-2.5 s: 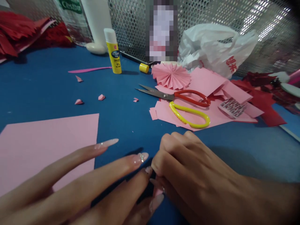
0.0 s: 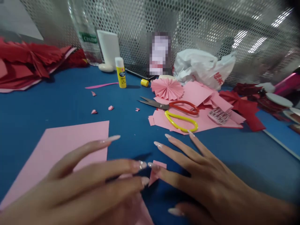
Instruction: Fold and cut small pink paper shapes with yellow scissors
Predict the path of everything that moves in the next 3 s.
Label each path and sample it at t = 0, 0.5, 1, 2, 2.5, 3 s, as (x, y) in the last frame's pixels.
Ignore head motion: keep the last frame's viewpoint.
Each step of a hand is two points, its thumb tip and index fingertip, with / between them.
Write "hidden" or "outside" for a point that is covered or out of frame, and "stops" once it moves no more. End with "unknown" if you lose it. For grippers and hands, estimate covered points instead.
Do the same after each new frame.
small folded pink paper: (157, 171) (163, 189) (161, 137) (158, 152) stops
right hand: (172, 203)/(155, 170) (151, 207)/(160, 186) (149, 168)/(163, 135) (170, 155)/(167, 157) (166, 150)/(170, 160) (166, 150)/(167, 163)

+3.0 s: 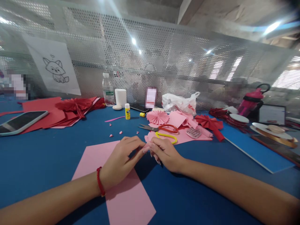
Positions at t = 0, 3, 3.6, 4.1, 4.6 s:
scissors with yellow and red handles: (158, 131) (182, 176) stops
small folded pink paper: (147, 147) (152, 151) stops
left hand: (147, 147)/(148, 154) (142, 154)/(147, 163) (141, 156)/(149, 162) stops
right hand: (148, 142)/(152, 155) (180, 187)/(169, 179) (181, 188)/(171, 186) (183, 186)/(173, 189) (183, 188)/(174, 187)

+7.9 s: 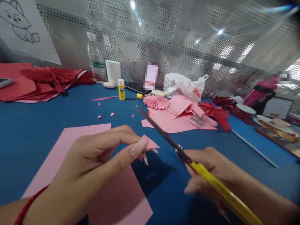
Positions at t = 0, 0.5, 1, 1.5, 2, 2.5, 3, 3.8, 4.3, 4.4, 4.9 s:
scissors with yellow and red handles: (191, 164) (183, 126) (179, 123) stops
small folded pink paper: (150, 144) (151, 154) (143, 154) (143, 150) (140, 154) (138, 155) (137, 154) (140, 155) (139, 151) (140, 153) (140, 144)
left hand: (142, 146)/(147, 157) (148, 151)/(145, 160) (145, 153)/(137, 156) (143, 145)/(139, 151) (147, 159)/(139, 168) (144, 148)/(128, 162) (143, 140)/(127, 156) (144, 144)/(134, 165) (142, 137)/(132, 157) (143, 142)/(134, 163) (141, 135)/(128, 153)
right hand: (176, 184)/(195, 183) (186, 122)/(186, 120) (148, 145)/(148, 156) (141, 153)/(143, 157) (141, 153)/(144, 161) (142, 149)/(149, 150) (142, 151)/(144, 156) (143, 150)/(148, 151) (145, 151)/(149, 151) (145, 149)/(148, 149) (146, 139)/(149, 146)

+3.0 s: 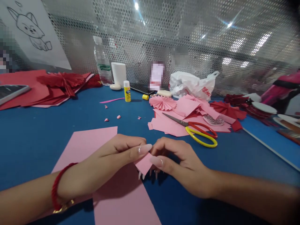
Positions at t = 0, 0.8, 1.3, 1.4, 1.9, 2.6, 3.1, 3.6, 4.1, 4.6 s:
small folded pink paper: (145, 163) (148, 164) (146, 160) (148, 162) (148, 151) (151, 151) (149, 164) (149, 164) (152, 159) (152, 149)
left hand: (151, 147)/(134, 164) (152, 152)/(142, 174) (150, 144)/(140, 166) (151, 150)/(142, 173) (149, 141)/(135, 161) (151, 145)/(145, 165) (148, 161)/(148, 171) (147, 160)/(149, 172) (150, 159)/(149, 173) (151, 150)/(150, 160)
right hand: (150, 160)/(153, 165) (152, 161)/(156, 160) (154, 162)/(158, 159) (153, 159)/(156, 157) (155, 148)/(158, 154) (153, 152)/(160, 157) (154, 172)/(157, 174) (154, 171)/(159, 172) (155, 161)/(159, 167) (157, 144)/(160, 156)

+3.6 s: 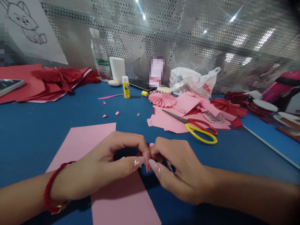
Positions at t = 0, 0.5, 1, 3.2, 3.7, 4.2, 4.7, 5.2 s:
small folded pink paper: (147, 160) (150, 155) (151, 145) (149, 157) (163, 137) (147, 155) (146, 155) (144, 143)
small pink paper square: hidden hidden hidden hidden (146, 160) (141, 152) hidden hidden
left hand: (145, 156)/(147, 168) (148, 155)/(147, 169) (149, 146)/(148, 157) unknown
right hand: (152, 168)/(158, 169) (153, 157)/(157, 164) (155, 140)/(158, 153) (152, 144)/(161, 162) (162, 128)/(167, 146) (147, 160)/(154, 155) (140, 158)/(151, 151) (142, 143)/(153, 147)

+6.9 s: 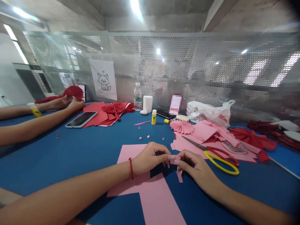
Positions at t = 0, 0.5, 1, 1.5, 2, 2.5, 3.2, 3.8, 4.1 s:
small folded pink paper: (174, 159) (175, 156) (177, 154) (179, 154) (177, 157) (177, 159) (175, 162) stops
small pink paper square: hidden hidden hidden (166, 147) (162, 154) hidden hidden hidden hidden
left hand: (178, 157)/(171, 163) (177, 152)/(171, 160) (174, 151)/(171, 157) (168, 142)/(165, 150) (182, 163)/(173, 156) (179, 156)/(171, 158) (181, 163)/(172, 164) stops
right hand: (173, 158)/(179, 165) (176, 155)/(180, 163) (177, 154)/(179, 160) (177, 155)/(179, 161) (175, 159)/(174, 164) (175, 157)/(177, 168) (172, 161)/(176, 172) stops

